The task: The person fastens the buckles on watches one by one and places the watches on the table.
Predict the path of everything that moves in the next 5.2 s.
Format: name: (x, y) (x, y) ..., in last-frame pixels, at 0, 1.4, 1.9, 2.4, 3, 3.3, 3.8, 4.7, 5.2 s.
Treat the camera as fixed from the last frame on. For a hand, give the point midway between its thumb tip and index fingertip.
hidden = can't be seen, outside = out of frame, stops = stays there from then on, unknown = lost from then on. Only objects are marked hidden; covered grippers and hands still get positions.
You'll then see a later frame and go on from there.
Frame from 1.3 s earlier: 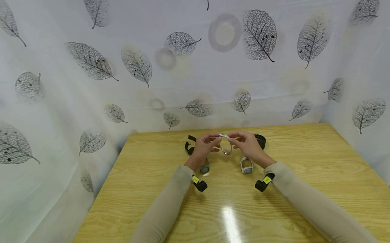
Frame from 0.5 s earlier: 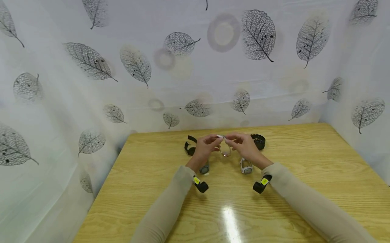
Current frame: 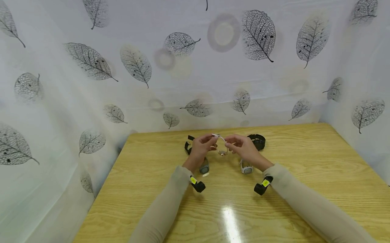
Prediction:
left hand: (218, 137) (221, 141) (221, 140) (223, 139) (222, 141) (222, 140) (221, 141) stops
right hand: (225, 142) (222, 144) (224, 142) (220, 132) (215, 136) (216, 134) (224, 131) (225, 134) (225, 134)

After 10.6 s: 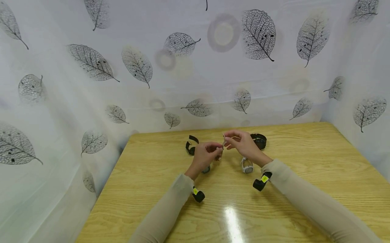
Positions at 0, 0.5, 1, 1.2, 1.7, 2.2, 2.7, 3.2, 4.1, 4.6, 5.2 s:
left hand: (223, 148) (220, 144) (220, 143) (220, 144) (217, 142) (216, 143) (217, 144) (217, 144) (218, 144) (218, 143) (214, 137)

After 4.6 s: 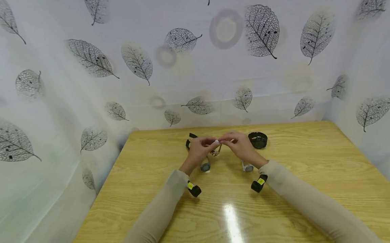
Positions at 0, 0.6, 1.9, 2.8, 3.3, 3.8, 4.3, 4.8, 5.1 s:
white-strap watch with rose-gold case: (216, 148) (216, 143) (220, 139) (222, 138) stops
left hand: (218, 142) (215, 136) (216, 139) (219, 135) (221, 138) (220, 136) (220, 135) (220, 134) (217, 130)
right hand: (219, 141) (220, 138) (224, 138) (225, 134) (225, 136) (225, 135) stops

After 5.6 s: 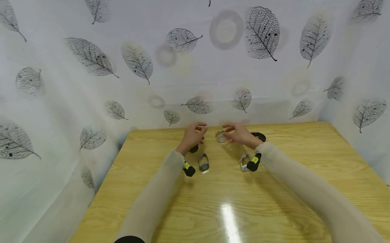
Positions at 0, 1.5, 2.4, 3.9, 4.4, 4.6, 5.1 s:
slim black-strap watch: (194, 148) (194, 148) (190, 144) (195, 138) (199, 136) (200, 136) (203, 140)
left hand: (208, 127) (183, 135) (187, 142) (191, 135) (194, 132) (195, 132) (197, 134)
right hand: (222, 130) (198, 134) (194, 138) (199, 132) (203, 130) (204, 130) (208, 128)

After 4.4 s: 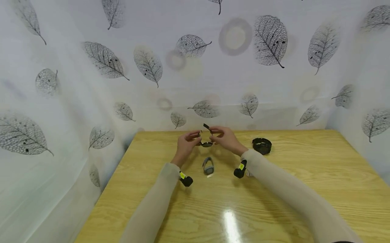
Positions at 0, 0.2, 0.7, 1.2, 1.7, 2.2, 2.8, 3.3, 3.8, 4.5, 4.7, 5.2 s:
slim black-strap watch: (207, 138) (208, 139) (211, 142) (213, 143) (215, 145) (215, 144) (216, 145) stops
left hand: (200, 135) (201, 135) (204, 137) (204, 136) (206, 137) (206, 135) (209, 137) (210, 139) (210, 139) (206, 137) (206, 138) (210, 142)
right hand: (209, 133) (210, 133) (214, 132) (217, 130) (217, 136) (218, 137) (217, 137) (216, 139) (215, 140) (215, 143) stops

